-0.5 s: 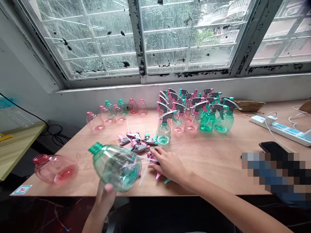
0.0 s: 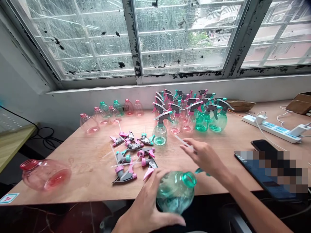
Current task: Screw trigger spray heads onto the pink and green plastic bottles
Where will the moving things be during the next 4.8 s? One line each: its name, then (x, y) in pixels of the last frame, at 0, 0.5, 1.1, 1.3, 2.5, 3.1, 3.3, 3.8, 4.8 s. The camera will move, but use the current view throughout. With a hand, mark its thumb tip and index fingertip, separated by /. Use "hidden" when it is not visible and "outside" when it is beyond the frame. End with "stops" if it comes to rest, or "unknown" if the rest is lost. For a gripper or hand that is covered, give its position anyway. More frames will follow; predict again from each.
green plastic bottle: (175, 192) (169, 180) (176, 175) (174, 174) (173, 172) (176, 173) (174, 171) stops
teal and grey spray head: (203, 168) (237, 186) (200, 179) (196, 182) (202, 170) (204, 172) (203, 172) stops
left hand: (183, 230)/(171, 174) (173, 199)/(166, 164) (176, 192)/(171, 155) (170, 186)/(171, 159) (170, 191)/(163, 157) (171, 187)/(160, 155) (168, 182)/(154, 153) (168, 190)/(157, 156) (172, 190)/(157, 154)
right hand: (182, 149)/(182, 144) (205, 167)/(205, 170) (207, 177)/(178, 160) (197, 180)/(176, 160) (192, 171)/(191, 162) (195, 170)/(193, 164) (193, 172)/(192, 166) (192, 176)/(190, 172) (192, 174)/(190, 171)

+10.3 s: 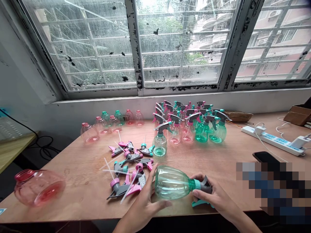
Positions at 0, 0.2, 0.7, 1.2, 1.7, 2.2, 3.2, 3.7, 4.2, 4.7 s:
left hand: (171, 202)/(157, 164) (170, 202)/(157, 164) (170, 204)/(157, 167) (171, 205)/(157, 166) (172, 208)/(157, 166) (173, 214)/(157, 166) (171, 209)/(157, 166) (170, 207)/(157, 167) (167, 203)/(158, 167) (170, 204)/(161, 167)

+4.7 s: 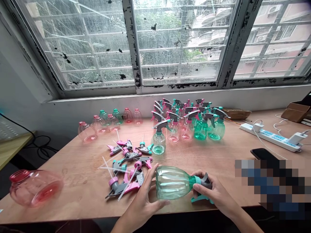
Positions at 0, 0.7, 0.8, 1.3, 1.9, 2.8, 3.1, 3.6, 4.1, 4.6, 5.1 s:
left hand: (169, 201)/(159, 166) (168, 198)/(158, 164) (169, 201)/(156, 164) (169, 201)/(157, 164) (168, 203)/(156, 164) (169, 205)/(158, 165) (170, 208)/(156, 163) (166, 202)/(158, 165) (167, 200)/(158, 164) (166, 202)/(157, 165) (168, 204)/(158, 165)

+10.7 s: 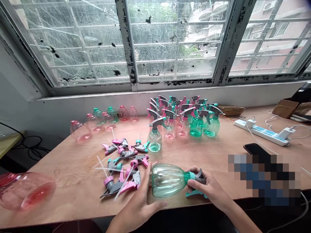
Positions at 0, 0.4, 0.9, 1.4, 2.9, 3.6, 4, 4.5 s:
left hand: (164, 200)/(151, 163) (159, 194)/(153, 164) (162, 198)/(154, 164) (164, 198)/(155, 163) (162, 194)/(152, 163) (162, 198)/(151, 163) (164, 200)/(153, 164) unknown

